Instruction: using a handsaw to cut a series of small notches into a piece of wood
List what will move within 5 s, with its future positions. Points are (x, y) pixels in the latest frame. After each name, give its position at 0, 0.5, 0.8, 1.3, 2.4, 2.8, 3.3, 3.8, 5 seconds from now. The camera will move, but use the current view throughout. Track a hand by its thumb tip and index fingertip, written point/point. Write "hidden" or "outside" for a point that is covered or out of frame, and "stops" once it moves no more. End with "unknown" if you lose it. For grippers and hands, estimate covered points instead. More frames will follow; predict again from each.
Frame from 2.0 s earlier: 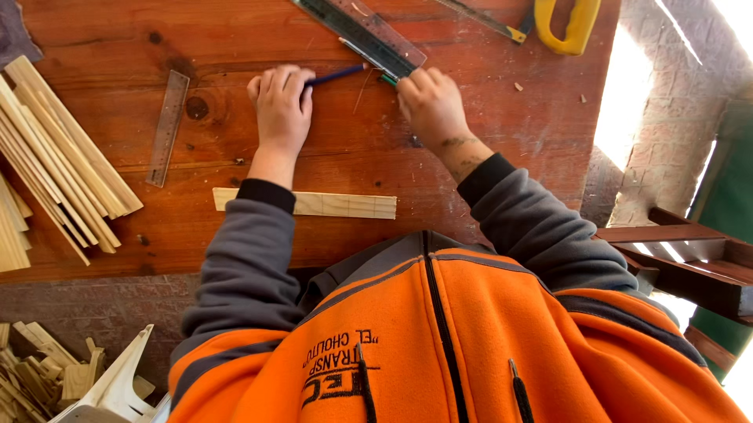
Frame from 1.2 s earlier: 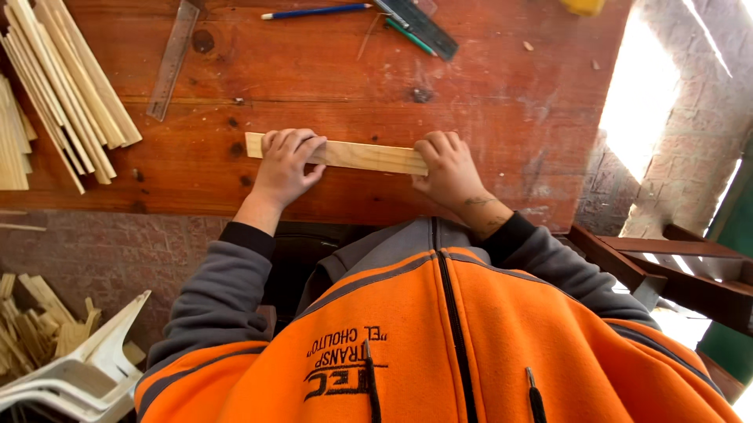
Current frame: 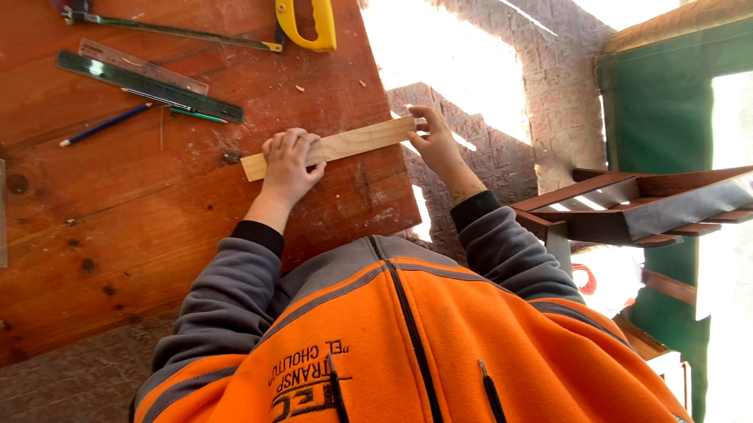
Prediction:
pencil-marked wooden strip: (331, 147) (334, 148) (328, 152) (326, 150) (348, 140) stops
yellow-handled hacksaw: (202, 14) (202, 14) (202, 14) outside (597, 0) (487, 48) (461, 77) (450, 79) (429, 17)
left hand: (320, 168)/(316, 140) (326, 169)/(323, 140) (325, 164)/(324, 140) (326, 159)/(323, 137) (361, 133)/(358, 118) (367, 132)/(365, 118) (367, 131)/(372, 117) (369, 132)/(375, 117) (376, 145)/(371, 118)
right hand: (408, 136)/(410, 108) (407, 123)/(414, 102) (358, 55)/(359, 50) (302, 19)/outside (534, 131)/(547, 127) (471, 170)/(478, 169) (458, 187)/(462, 185) (452, 188)/(458, 191) (433, 112)/(436, 118)

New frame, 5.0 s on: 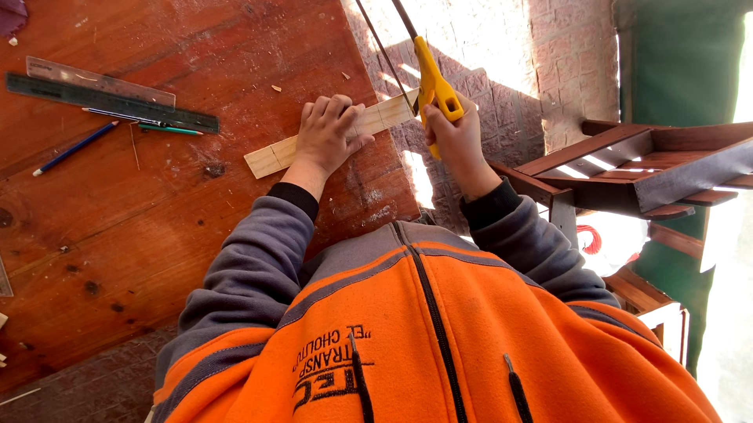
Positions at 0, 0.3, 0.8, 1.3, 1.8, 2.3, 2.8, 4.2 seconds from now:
yellow-handled hacksaw: (409, 41) (404, 57) (411, 89) (443, 134) (443, 123) (405, 51) (416, 61) (407, 82)
right hand: (426, 107)/(429, 115) (417, 137)/(422, 140) (418, 179)/(426, 184) (466, 238)/(471, 248) (484, 216)/(491, 206) (427, 117)/(432, 126) (417, 146)/(421, 150) (410, 161)/(412, 164)

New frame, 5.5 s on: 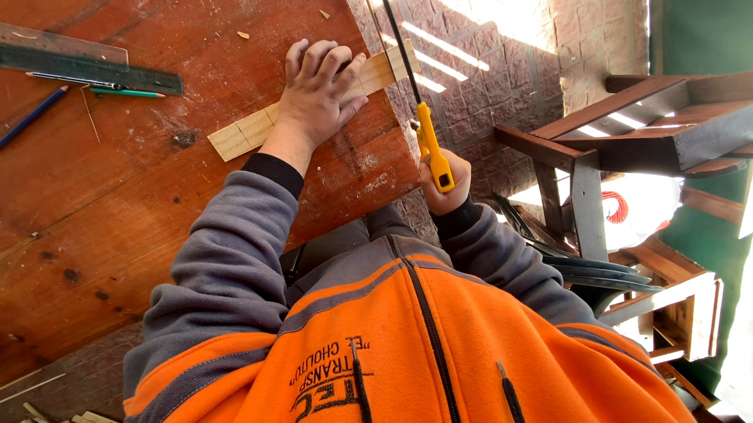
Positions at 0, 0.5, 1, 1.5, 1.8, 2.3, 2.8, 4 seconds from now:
yellow-handled hacksaw: (408, 71) (394, 32) (400, 35) (413, 91) (420, 90) (402, 30) (409, 48) (401, 28)
right hand: (424, 165)/(425, 176) (413, 125)/(423, 143) (412, 130)/(414, 142) (437, 197)/(439, 209) (440, 195)/(441, 206) (422, 123)/(420, 139) (430, 146)/(428, 161) (418, 116)/(420, 133)

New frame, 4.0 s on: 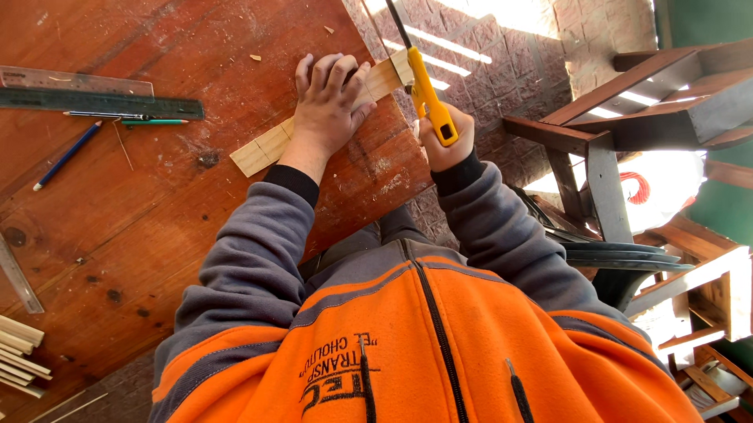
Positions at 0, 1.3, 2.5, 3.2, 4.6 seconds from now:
yellow-handled hacksaw: (402, 38) (407, 53) (409, 41) (412, 60) (399, 42)
right hand: (425, 119)/(428, 135) (433, 140)/(440, 152) (430, 128)/(430, 135) (435, 147)/(439, 154) (449, 151)/(459, 155)

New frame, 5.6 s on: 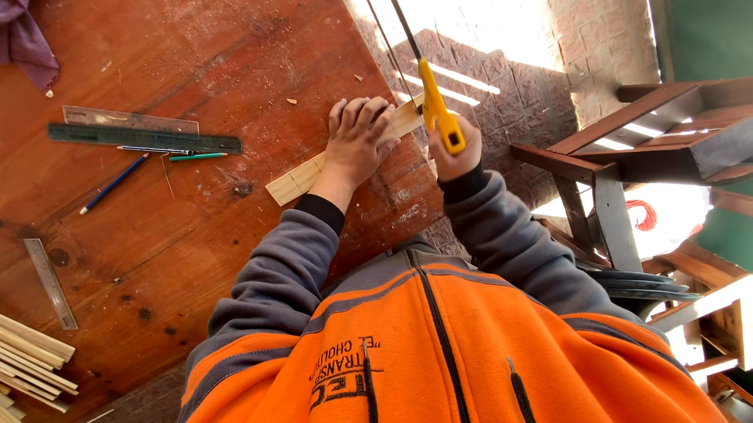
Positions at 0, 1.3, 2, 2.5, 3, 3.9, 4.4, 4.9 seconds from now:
yellow-handled hacksaw: (411, 49) (474, 151) (424, 85) (401, 56) (417, 78) (459, 148) (417, 73) (417, 51)
right hand: (432, 131)/(432, 134) (545, 262)/(545, 274) (457, 156)/(454, 155) (422, 121)/(423, 123) (433, 150)/(437, 153) (504, 247)/(520, 222) (449, 134)/(462, 124) (436, 124)/(443, 119)

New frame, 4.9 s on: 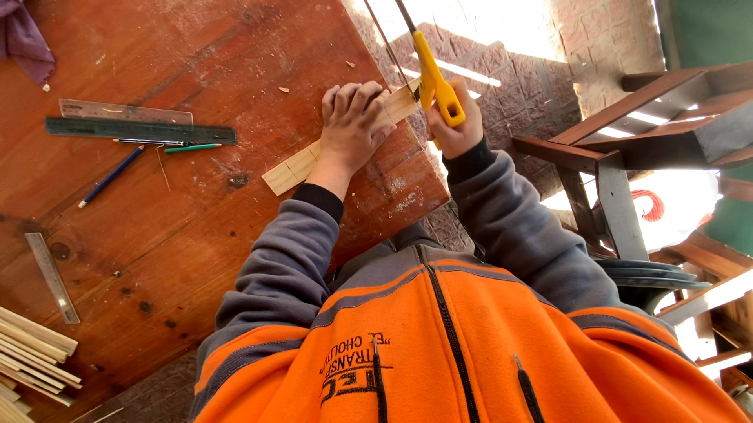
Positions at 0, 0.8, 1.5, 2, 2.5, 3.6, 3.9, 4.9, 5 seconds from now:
yellow-handled hacksaw: (407, 33) (447, 135) (411, 69) (405, 28) (429, 76) (422, 80) (401, 32) (439, 128) (437, 117)
right hand: (429, 107)/(435, 102) (491, 231)/(498, 245) (447, 148)/(461, 124) (439, 98)/(448, 76) (450, 152)/(453, 158) (462, 162)/(477, 172) (429, 107)/(431, 107) (485, 222)/(492, 232) (487, 215)/(498, 226)

